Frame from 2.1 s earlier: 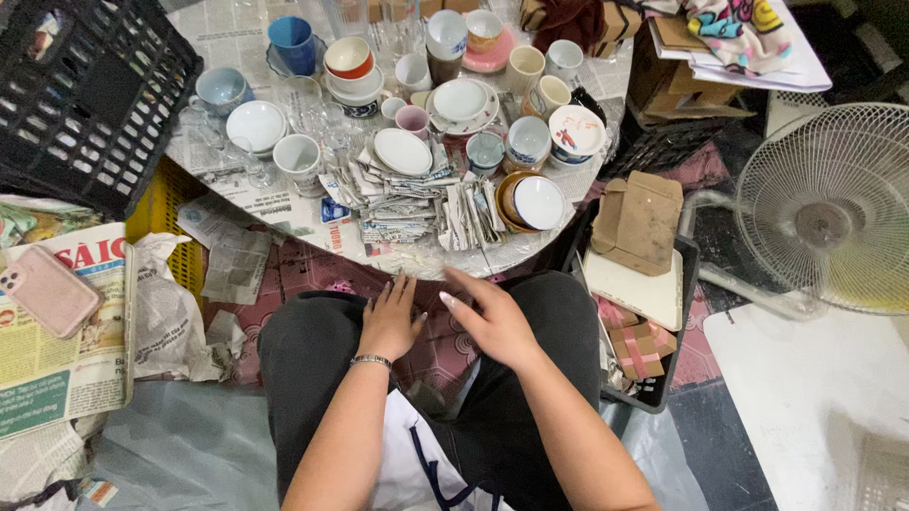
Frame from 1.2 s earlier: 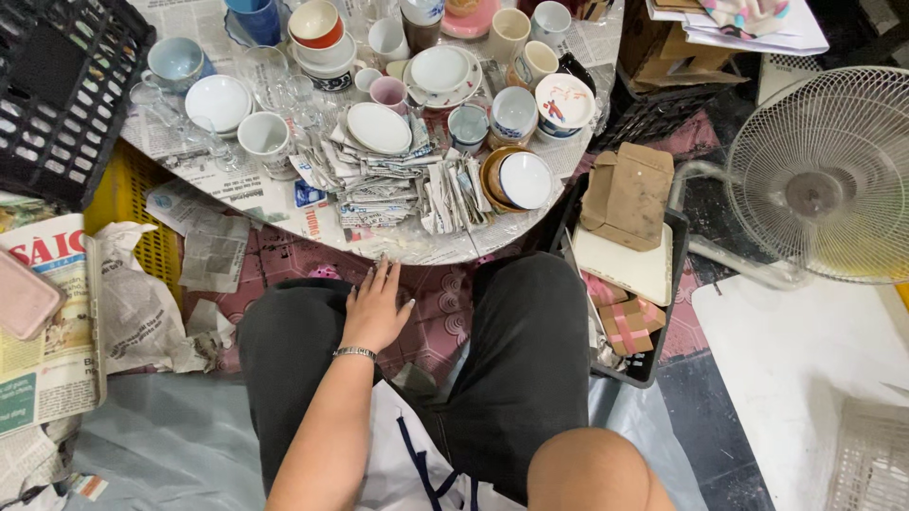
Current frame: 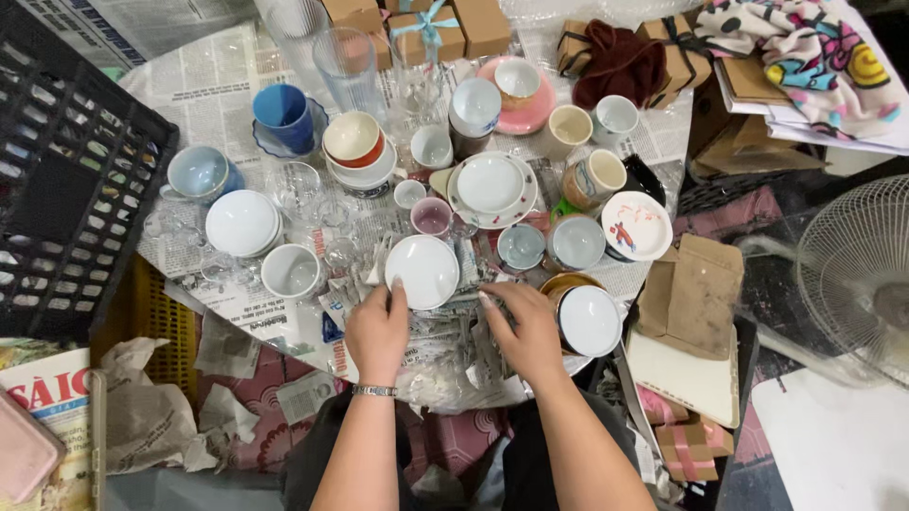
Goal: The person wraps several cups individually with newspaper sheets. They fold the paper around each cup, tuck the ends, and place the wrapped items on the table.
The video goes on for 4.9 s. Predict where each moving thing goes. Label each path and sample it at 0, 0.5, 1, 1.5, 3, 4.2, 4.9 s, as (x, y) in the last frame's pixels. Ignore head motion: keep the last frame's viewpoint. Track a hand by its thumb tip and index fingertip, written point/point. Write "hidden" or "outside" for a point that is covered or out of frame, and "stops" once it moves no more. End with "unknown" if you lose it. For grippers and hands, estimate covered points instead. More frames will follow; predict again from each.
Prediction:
small white saucer: (422, 271) (384, 257) (385, 260) (420, 281) stops
newspaper sheet with blue panel: (463, 270) (463, 270) (440, 267) (488, 249) (485, 305) outside (503, 437)
left hand: (399, 282)/(395, 303) (362, 281)/(381, 291) (359, 284)/(379, 296) (398, 287)/(391, 312) (458, 336)/(422, 277) (518, 444)/(519, 419) (483, 404)/(482, 391)
right hand: (486, 304)/(485, 286) (440, 295)/(449, 255) (464, 285)/(462, 266) (545, 266)/(532, 269) (564, 282)/(536, 265) (558, 446)/(539, 425) (530, 397)/(513, 394)

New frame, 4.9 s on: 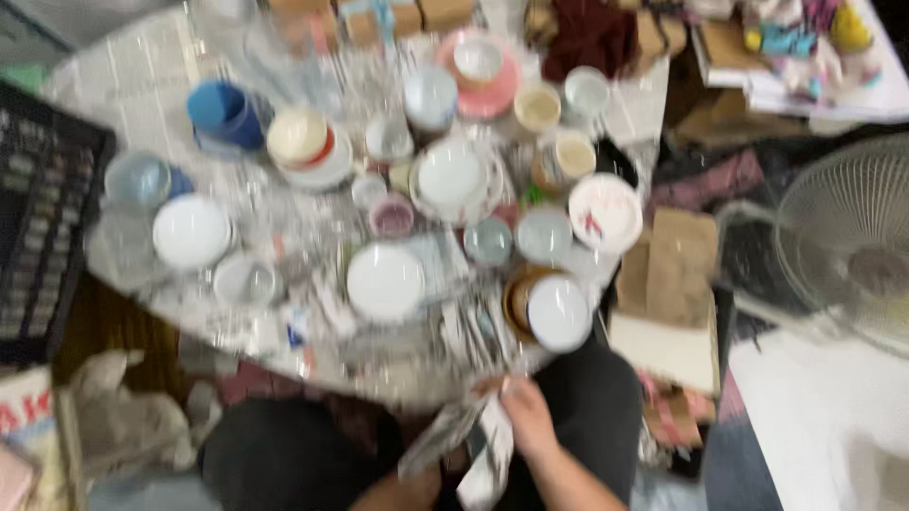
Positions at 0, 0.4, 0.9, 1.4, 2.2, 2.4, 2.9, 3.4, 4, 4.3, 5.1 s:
newspaper sheet with blue panel: (466, 443) (489, 455) (465, 471) (460, 439) (473, 478) (476, 483) (494, 476) (512, 468) (541, 445) (547, 429) (521, 444)
left hand: (460, 398)/(459, 385) (446, 470)/(445, 456) (457, 507)/(462, 453) (338, 463)/(375, 433) (455, 479)/(464, 463) (470, 478)/(456, 438) (382, 434)/(381, 430) (449, 479)/(430, 475) (509, 455)/(560, 435) (564, 460)/(542, 399) (534, 380)/(457, 340)
right hand: (503, 392)/(486, 389) (552, 429)/(521, 406) (523, 458)/(503, 399) (578, 439)/(550, 383) (535, 485)/(495, 422) (539, 491)/(501, 422) (619, 432)/(588, 383) (612, 423)/(592, 395) (615, 422)/(600, 405) (612, 436)/(603, 410) outside

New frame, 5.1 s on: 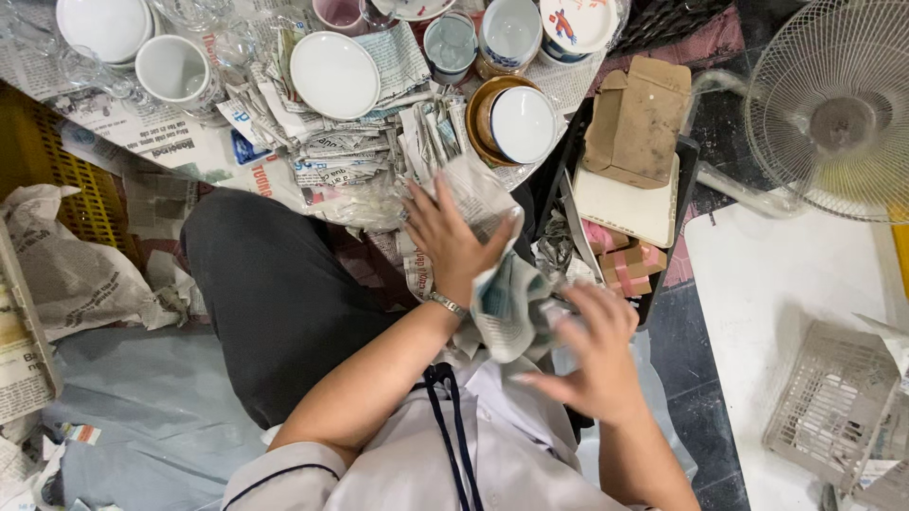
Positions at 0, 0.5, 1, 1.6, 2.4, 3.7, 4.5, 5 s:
newspaper sheet with blue panel: (494, 277) (513, 264) (524, 250) (505, 281) (448, 242) (508, 276) (474, 270) (471, 254)
tall clear glass: hidden hidden hidden outside outside (393, 320) (576, 295) (589, 301)
left hand: (510, 217)/(432, 172) (502, 231)/(449, 183) (520, 315)/(534, 264) (515, 318)/(535, 281) (501, 307)/(515, 269) (521, 303)/(512, 251) (506, 299)/(508, 276) (520, 301)/(525, 290)
right hand: (521, 371)/(556, 314) (570, 268)/(574, 255) (610, 214)/(606, 230) (610, 85)/(619, 48) outside (464, 355)/(465, 351) (613, 343)/(608, 335) (628, 338)/(612, 299)

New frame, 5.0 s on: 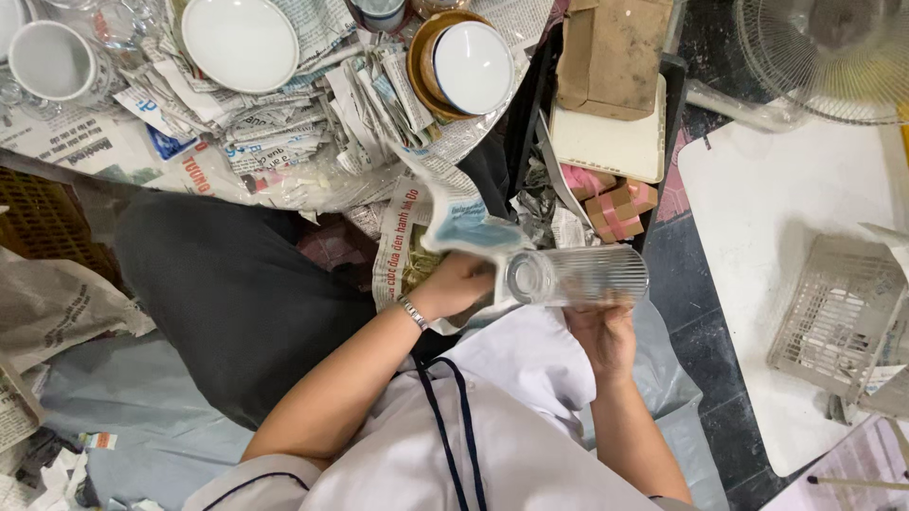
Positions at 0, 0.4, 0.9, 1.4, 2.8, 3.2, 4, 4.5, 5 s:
newspaper sheet with blue panel: (447, 238) (462, 241) (459, 260) (461, 257) (479, 241) (484, 246) (442, 275) (436, 282) (437, 273)
tall clear glass: (575, 277) (536, 289) (504, 269) hidden hidden hidden hidden hidden hidden
left hand: (504, 282)/(510, 268) (521, 277)/(538, 245) (515, 341)/(531, 324) (461, 359)/(473, 343) (474, 259)/(465, 251) (472, 256)/(461, 253) (435, 298)/(433, 295) (405, 301)/(401, 266) (412, 312)/(430, 276)
right hand: (620, 310)/(601, 269) (591, 319)/(592, 317) (555, 284)/(556, 285) (533, 335)/(527, 326) (524, 376)/(523, 352) (510, 350)/(500, 321) (461, 344)/(461, 301) (467, 326)/(458, 264) (462, 329)/(458, 274)

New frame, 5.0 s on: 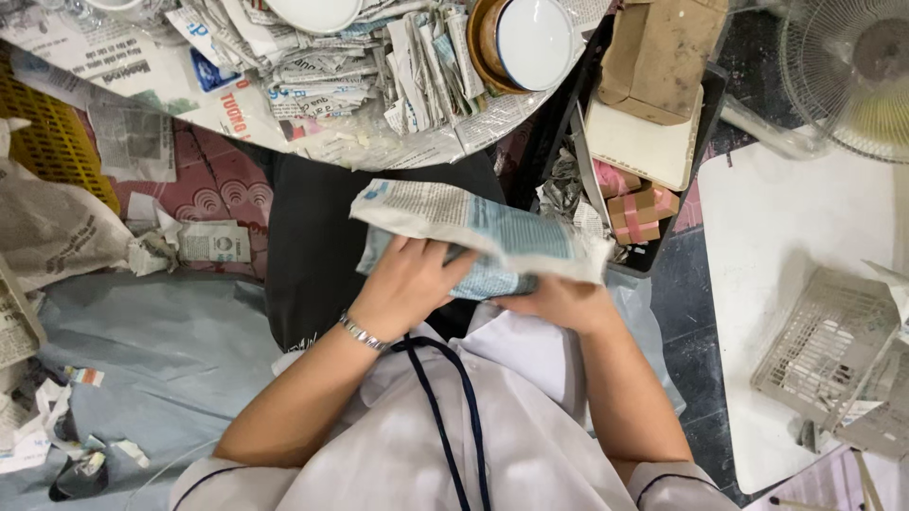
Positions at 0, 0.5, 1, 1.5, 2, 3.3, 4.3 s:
newspaper sheet with blue panel: (480, 244) (432, 262) (422, 265) (457, 262) (457, 273) (463, 289) (492, 265)
left hand: (449, 280)/(475, 246) (411, 342)/(406, 274) (410, 341)/(402, 275) (439, 327)/(444, 258) (430, 312)/(426, 255) (406, 248)/(402, 254) (479, 288)/(505, 258)
right hand: (497, 304)/(501, 249) (462, 326)/(457, 251) (464, 324)/(449, 256) (483, 328)/(479, 252) (482, 316)/(485, 249) (491, 332)/(499, 265) (519, 315)/(518, 247)

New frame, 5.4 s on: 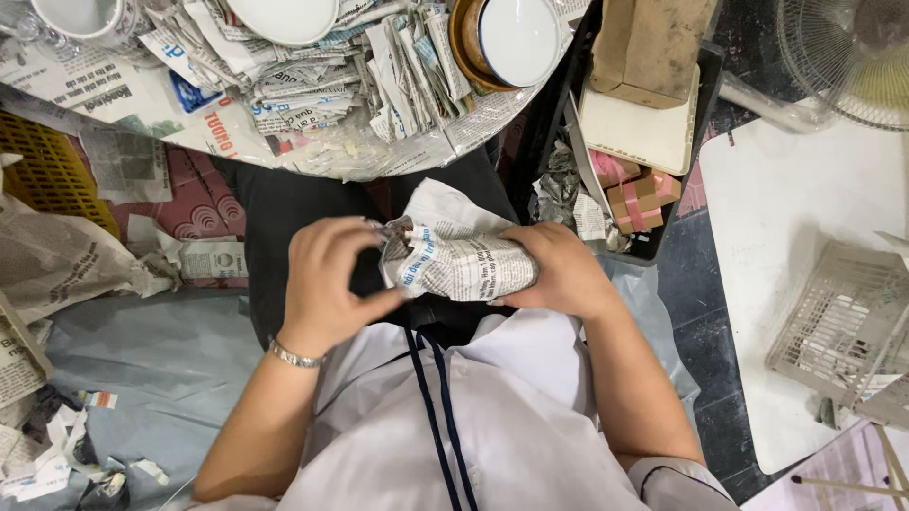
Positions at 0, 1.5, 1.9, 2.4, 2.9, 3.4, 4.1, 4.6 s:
newspaper sheet with blue panel: (462, 260) (481, 214) (491, 258) (401, 318) (447, 312) (475, 319) (460, 314) (447, 290)
left hand: (412, 294)/(383, 243) (485, 263)/(504, 216) (475, 254)/(491, 233) (415, 297)/(386, 231) (465, 379)/(460, 282) (459, 385)/(472, 295) (461, 363)/(455, 276) (458, 334)/(426, 257)
right hand: (499, 302)/(500, 234) (508, 270)/(516, 215) (502, 268)/(487, 241) (531, 317)/(517, 270) (484, 398)/(476, 352) (503, 432)/(482, 200) (469, 386)/(482, 319) (447, 373)/(448, 309)

